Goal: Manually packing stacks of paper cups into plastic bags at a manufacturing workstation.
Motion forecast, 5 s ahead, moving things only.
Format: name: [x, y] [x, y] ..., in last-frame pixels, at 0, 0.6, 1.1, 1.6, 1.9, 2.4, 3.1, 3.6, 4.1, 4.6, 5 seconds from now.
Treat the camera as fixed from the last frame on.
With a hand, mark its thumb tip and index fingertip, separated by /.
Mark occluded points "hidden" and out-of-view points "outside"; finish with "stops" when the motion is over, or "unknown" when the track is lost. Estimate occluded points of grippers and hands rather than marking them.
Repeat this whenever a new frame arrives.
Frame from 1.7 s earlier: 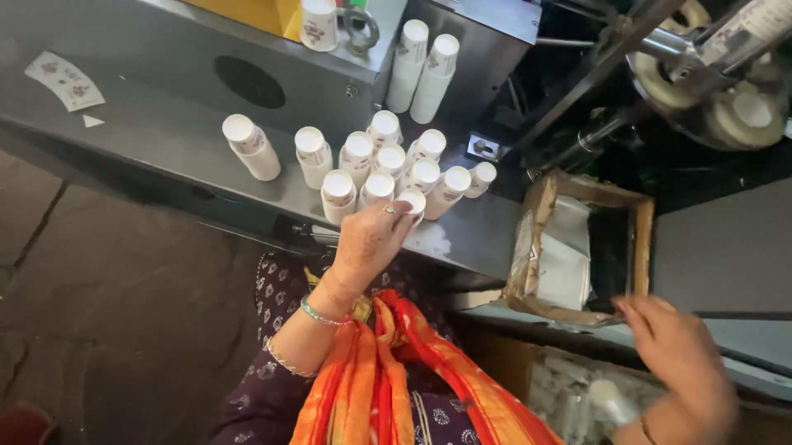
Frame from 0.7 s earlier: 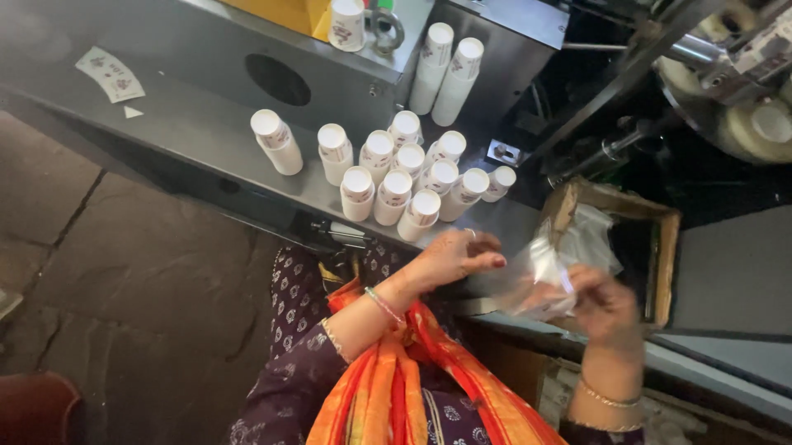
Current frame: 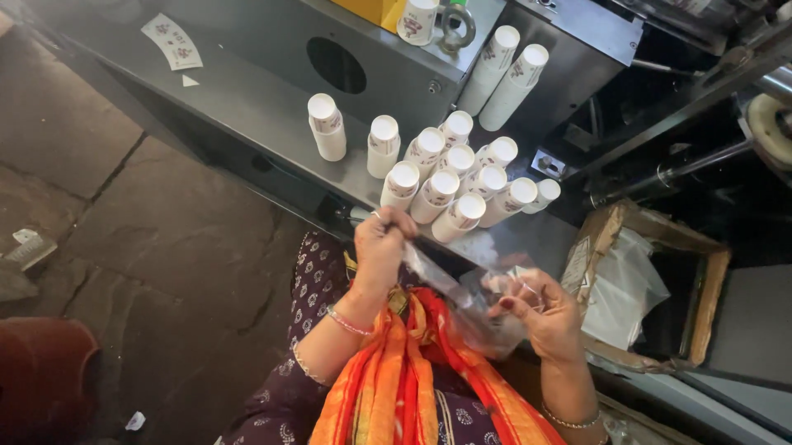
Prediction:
stack of white paper cups: [509, 201] [503, 205] [487, 236] [487, 236] [487, 236] [487, 236] [481, 335] [513, 336] hidden hidden hidden
stack of white paper cups: [494, 157] [494, 157] [494, 157] [494, 157] [494, 157] [494, 157] [494, 157] [494, 157] [494, 157] [493, 167] [486, 240]
clear plastic bag: [470, 297] [463, 312] [482, 323] [485, 322] [487, 331] [508, 250] [479, 320] [514, 333] hidden hidden hidden
left hand: [410, 232]/[419, 230] [472, 292]/[464, 289] [478, 327]/[501, 315] [475, 289]/[484, 284] [486, 320]/[479, 314] [468, 246]/[474, 243] [484, 261]/[491, 253] [497, 320]/[502, 300] [459, 238]/[460, 232] [463, 230]/[458, 225] [466, 236]/[465, 232]
right hand: [506, 302]/[514, 293] [507, 212]/[522, 198] [526, 269]/[527, 255] [510, 294]/[501, 304] [485, 285]/[489, 289] [524, 214]/[528, 210] [490, 289]/[490, 283] [534, 353]/[550, 335] [575, 280]/[578, 268] [495, 177]/[504, 166] [498, 253]/[512, 238]

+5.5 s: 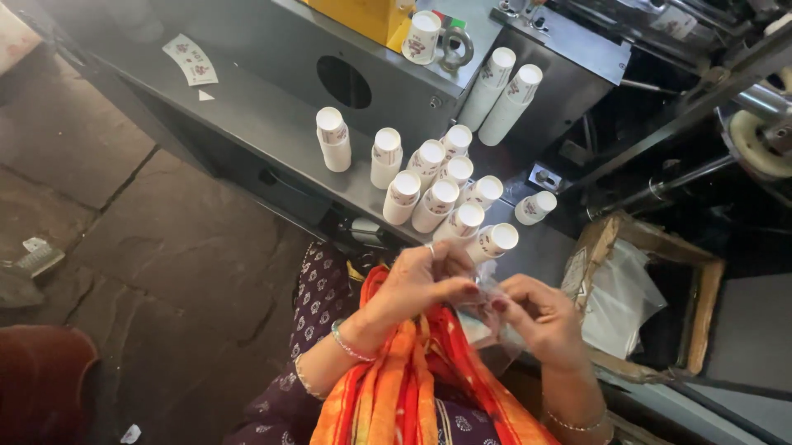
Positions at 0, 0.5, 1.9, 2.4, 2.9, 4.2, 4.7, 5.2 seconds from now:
stack of white paper cups: [490, 244] [490, 244] [470, 322] [471, 342] [571, 395] hidden hidden hidden
clear plastic bag: [491, 309] [474, 327] [471, 318] [475, 337] [571, 395] hidden hidden hidden
clear plastic bag: hidden hidden hidden hidden [615, 291] [491, 330] [461, 316] [470, 327]
left hand: [467, 274]/[466, 266] [471, 283]/[480, 274] [466, 256]/[469, 250] [504, 332]/[497, 309] [491, 284]/[491, 282] [485, 302]/[486, 292] [428, 261]/[446, 253] [464, 278]/[456, 277]
right hand: [501, 306]/[495, 308] [509, 310]/[506, 312] [496, 267]/[491, 262] [509, 334]/[523, 325] [626, 328]/[640, 320] [523, 308]/[503, 284] [495, 311]/[510, 311] [492, 318]/[500, 313]

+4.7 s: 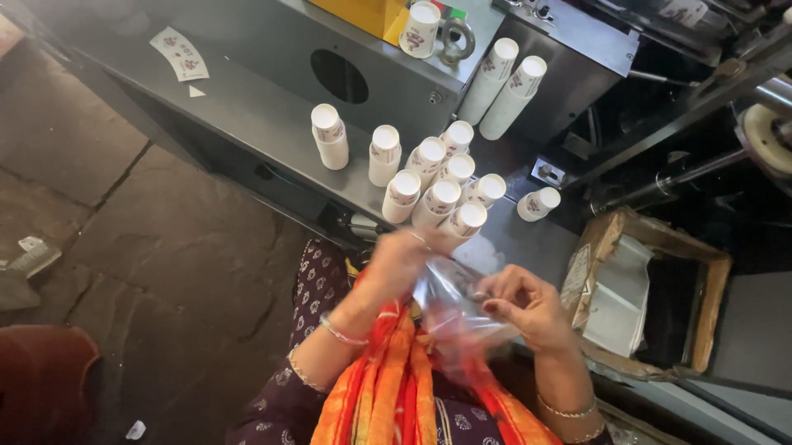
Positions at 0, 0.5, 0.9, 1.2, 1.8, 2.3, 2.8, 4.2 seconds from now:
clear plastic bag: [458, 309] [467, 320] [424, 323] [422, 317] [451, 330] [436, 318] [443, 322] [462, 308]
left hand: [424, 255]/[442, 246] [460, 272]/[452, 271] [423, 299]/[424, 282] [415, 293]/[400, 283] [395, 252]/[395, 251] [421, 271]/[423, 266] [430, 266]/[412, 268] [467, 270]/[459, 276]
right hand: [492, 305]/[507, 304] [489, 312]/[497, 306] [432, 326]/[434, 319] [430, 325]/[426, 317] [467, 328]/[466, 313] [453, 305]/[455, 304] [468, 313]/[467, 311] [502, 321]/[487, 315]

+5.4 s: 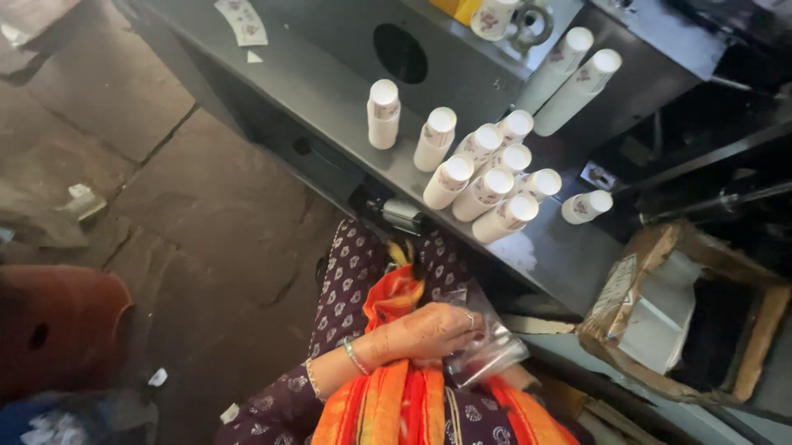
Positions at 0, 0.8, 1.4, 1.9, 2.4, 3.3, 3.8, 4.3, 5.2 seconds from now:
stack of white paper cups: [536, 187] [535, 238] [532, 241] [532, 241] [532, 241] [515, 352] [540, 350] hidden hidden
clear plastic bag: [483, 340] [467, 338] [507, 353] [498, 349] [534, 301] [512, 338] [538, 347] hidden hidden
clear plastic bag: hidden hidden hidden hidden hidden hidden hidden [452, 286] [486, 280]
left hand: [474, 339]/[478, 334] [471, 330]/[470, 322] [507, 314]/[530, 293] [507, 314]/[503, 319] [511, 282]/[517, 285] [523, 273]/[532, 267] [520, 329]/[524, 312] [467, 200]/[467, 197] [490, 207]/[482, 203]
right hand: [455, 307]/[442, 305] [547, 239]/[558, 225] [504, 332]/[506, 304] [522, 327]/[523, 327] [561, 268]/[564, 272] [534, 310]/[531, 300] [561, 372]/[578, 350] [581, 291]/[583, 283] [493, 251]/[491, 222]

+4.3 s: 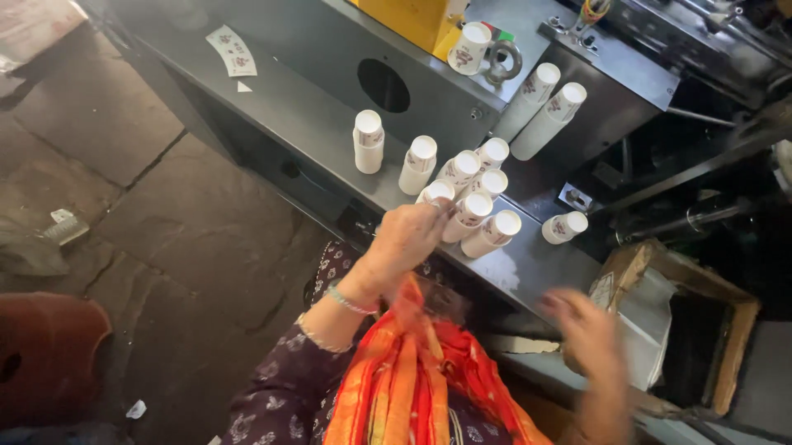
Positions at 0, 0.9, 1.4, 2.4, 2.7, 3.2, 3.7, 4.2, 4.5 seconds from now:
stack of white paper cups: [486, 187] [486, 187] [474, 190] [515, 248] stops
clear plastic bag: [436, 303] [469, 296] [460, 313] [473, 332] [482, 339] [473, 341] [484, 330] [538, 345] [486, 344]
left hand: [447, 220]/[448, 217] [469, 226]/[462, 222] [460, 247]/[459, 236] [463, 272]/[460, 267] [466, 277]/[465, 274] [467, 279]/[464, 275] [466, 254]/[471, 252] [468, 277]/[474, 268] [483, 282]/[480, 270]
right hand: [561, 307]/[563, 299] [476, 270]/[474, 242] [487, 202]/[494, 181] [705, 324]/[701, 318] [695, 321]/[694, 321] [699, 321]/[693, 324] [476, 311]/[474, 302] [515, 304]/[501, 294] [476, 308]/[474, 310]

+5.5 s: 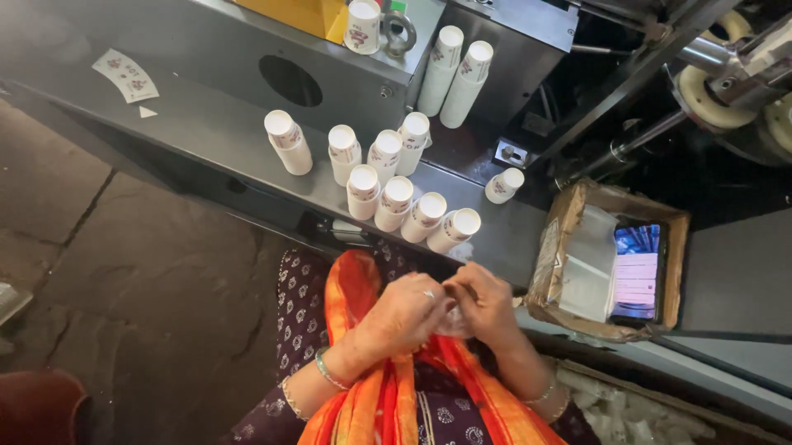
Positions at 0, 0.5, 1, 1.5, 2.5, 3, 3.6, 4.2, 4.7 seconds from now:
stack of white paper cups: [454, 230] [454, 230] [441, 312] [428, 335] hidden hidden hidden hidden hidden
clear plastic bag: [450, 324] [484, 243] [442, 314] [441, 322] hidden hidden hidden hidden hidden
long stack of white paper cups: hidden hidden hidden hidden hidden hidden hidden [470, 255] [494, 229]
left hand: [446, 310]/[437, 310] [435, 239]/[443, 237] [436, 264]/[435, 257] [466, 328]/[466, 291] [443, 270]/[442, 267] [389, 252]/[389, 251] [376, 209]/[385, 213] [390, 242]/[378, 227] [447, 261]/[437, 236]
right hand: [443, 286]/[450, 285] [489, 216]/[491, 213] [464, 254]/[464, 253] [494, 259]/[497, 260] [602, 235]/[593, 223] unknown

